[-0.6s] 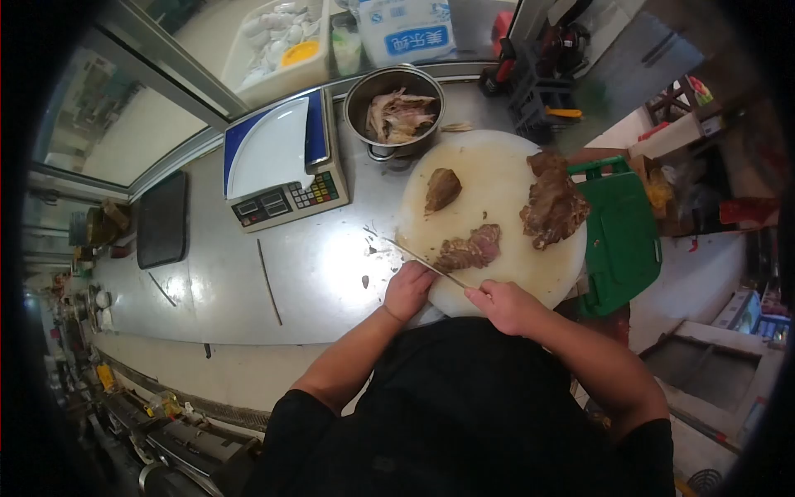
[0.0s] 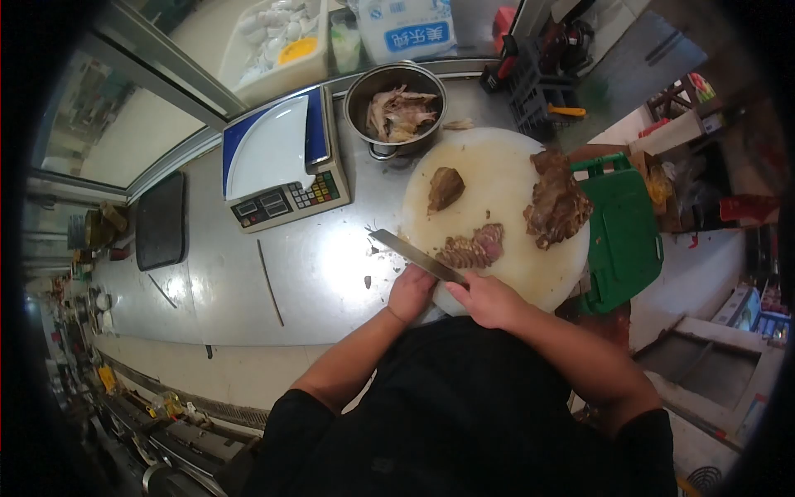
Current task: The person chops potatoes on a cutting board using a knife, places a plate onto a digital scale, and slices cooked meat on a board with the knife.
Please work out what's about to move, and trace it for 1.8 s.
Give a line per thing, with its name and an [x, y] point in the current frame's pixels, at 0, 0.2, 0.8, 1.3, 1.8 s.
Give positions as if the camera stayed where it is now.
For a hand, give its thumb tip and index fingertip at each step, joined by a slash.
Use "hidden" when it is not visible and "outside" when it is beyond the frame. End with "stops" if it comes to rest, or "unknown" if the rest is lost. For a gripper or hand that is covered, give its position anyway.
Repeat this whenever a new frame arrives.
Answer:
steel cleaver with black handle: [425, 261] [424, 260] [424, 262] [452, 255] [533, 250]
pile of sliced cooked meat: [472, 248] [472, 248] [472, 248] [472, 248] [500, 244]
left hand: [434, 283]/[440, 271] [435, 286]/[440, 275] [439, 281]/[438, 274] [435, 271]/[433, 260] [501, 268]/[497, 217]
right hand: [452, 284]/[469, 287] [458, 276]/[472, 282] [464, 290]/[481, 295] [487, 288]/[490, 293] [562, 269]/[556, 304]

